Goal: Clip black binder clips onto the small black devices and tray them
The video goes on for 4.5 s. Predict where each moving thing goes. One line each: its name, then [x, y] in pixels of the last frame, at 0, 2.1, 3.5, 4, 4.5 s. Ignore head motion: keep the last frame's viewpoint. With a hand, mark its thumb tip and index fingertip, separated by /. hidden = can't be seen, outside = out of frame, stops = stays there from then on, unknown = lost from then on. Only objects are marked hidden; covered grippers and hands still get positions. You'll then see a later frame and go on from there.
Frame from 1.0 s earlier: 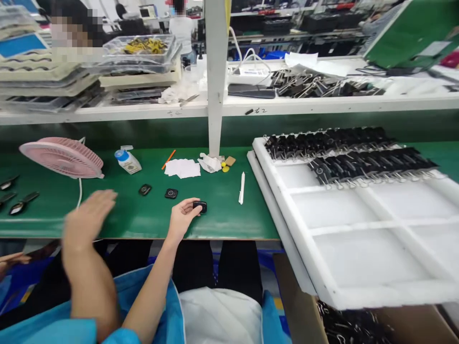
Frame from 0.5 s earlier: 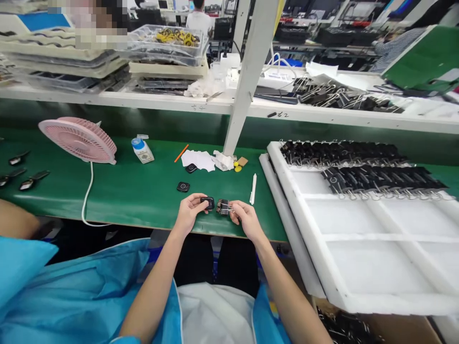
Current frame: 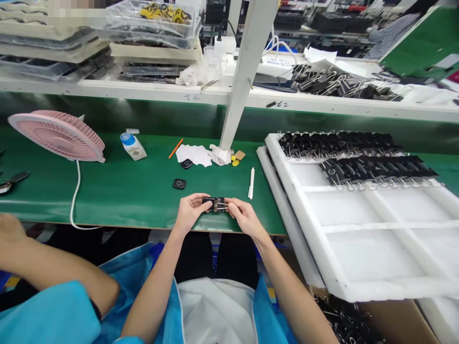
small black device: [209, 204] [202, 192] [219, 222] [353, 182] [339, 165]
black binder clip: [219, 204] [200, 200] [211, 220] [350, 175] [336, 161]
black binder clip: hidden [280, 304] [227, 224] [352, 189] [341, 172]
left hand: [213, 203]/[211, 198] [207, 187]/[202, 182] [220, 224]/[225, 217] [190, 159]/[183, 157] [193, 161]/[185, 157]
right hand: [228, 203]/[220, 201] [302, 313]/[289, 314] [225, 226]/[219, 218] [351, 184]/[354, 185] [338, 168]/[338, 167]

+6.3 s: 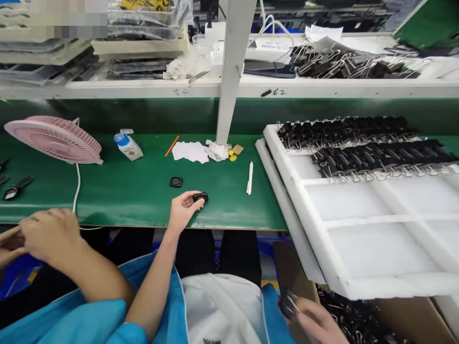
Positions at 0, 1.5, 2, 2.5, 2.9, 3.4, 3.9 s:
small black device: [201, 198] [203, 199] [202, 196] [200, 193] [215, 200] [198, 205] [203, 208]
black binder clip: [288, 306] [212, 202] [205, 202] [199, 202] [212, 207] [194, 210] [196, 209]
black binder clip: hidden hidden hidden [350, 271] [306, 312] [218, 202] [214, 207]
left hand: [205, 200]/[201, 195] [202, 198]/[197, 186] unknown
right hand: [294, 304]/[292, 317] [218, 214]/[217, 202] [344, 266]/[339, 270] [359, 273]/[357, 280] [341, 328]/[325, 325] [227, 198]/[221, 200] [221, 204]/[213, 204]

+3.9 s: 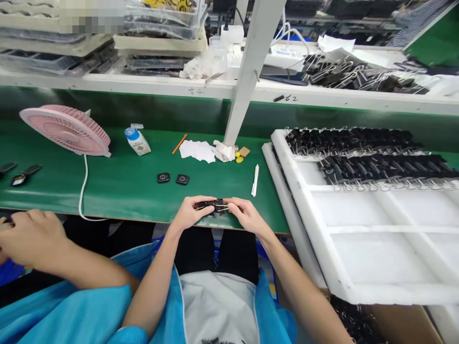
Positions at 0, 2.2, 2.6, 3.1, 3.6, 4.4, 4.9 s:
small black device: [182, 179] [208, 189] [209, 193] [211, 194] [213, 197] [208, 190] [209, 190]
black binder clip: hidden hidden [372, 329] [234, 221] [224, 204] [212, 199] [210, 200]
left hand: [215, 208]/[216, 200] [210, 194]/[209, 182] [217, 194]/[209, 187] [211, 190]/[209, 187] [174, 186]/[169, 181] [213, 188]/[214, 180] [216, 190]/[212, 181]
right hand: [228, 203]/[220, 203] [317, 266]/[322, 269] [359, 308]/[356, 318] [244, 225]/[239, 226] [233, 203]/[227, 203] [329, 319]/[319, 320] unknown

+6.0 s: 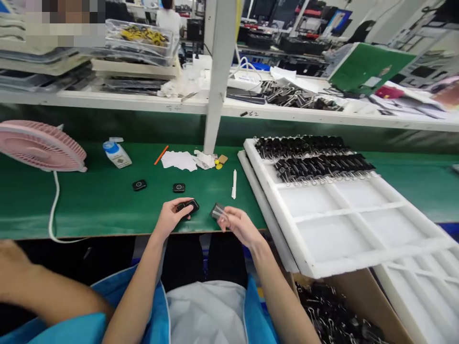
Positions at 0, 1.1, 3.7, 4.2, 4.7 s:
small black device: [179, 187] [179, 187] [187, 194] stops
black binder clip: [218, 212] [203, 214] hidden hidden hidden
left hand: [194, 206]/[194, 200] [198, 216]/[201, 210] [198, 198]/[190, 189] [198, 198]/[192, 192] [191, 196]/[188, 191]
right hand: [226, 219]/[221, 217] [208, 211]/[203, 210] unknown

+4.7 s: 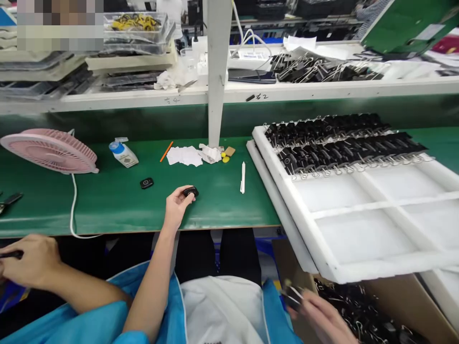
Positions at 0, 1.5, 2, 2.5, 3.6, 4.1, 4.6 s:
small black device: [191, 193] [188, 189] [198, 193] [209, 197] [194, 198] stops
black binder clip: [292, 296] [181, 193] [184, 196] [188, 201] [193, 205] stops
black binder clip: hidden hidden hidden [351, 262] [221, 197] [200, 194] [207, 195]
left hand: [194, 193]/[191, 187] [184, 189]/[182, 183] unknown
right hand: [306, 304]/[300, 318] [260, 305]/[242, 288] unknown

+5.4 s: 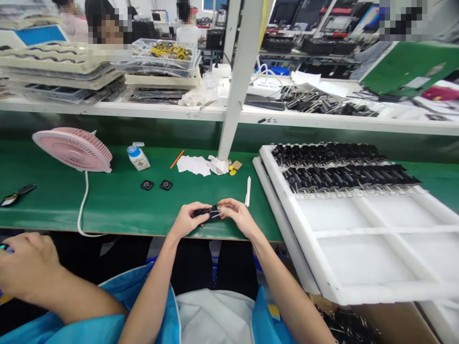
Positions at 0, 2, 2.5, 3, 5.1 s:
small black device: [207, 213] [442, 197] stops
small black device: [166, 184] [198, 200] [202, 206] [200, 207] [192, 197]
black binder clip: [199, 215] [434, 189] stops
black binder clip: [215, 212] [450, 206] stops
black binder clip: hidden hidden hidden [265, 291] [201, 208]
left hand: [211, 218]/[213, 211] [211, 204]/[203, 196] [202, 201]/[200, 199] [204, 207]/[200, 204] [205, 198]/[202, 193]

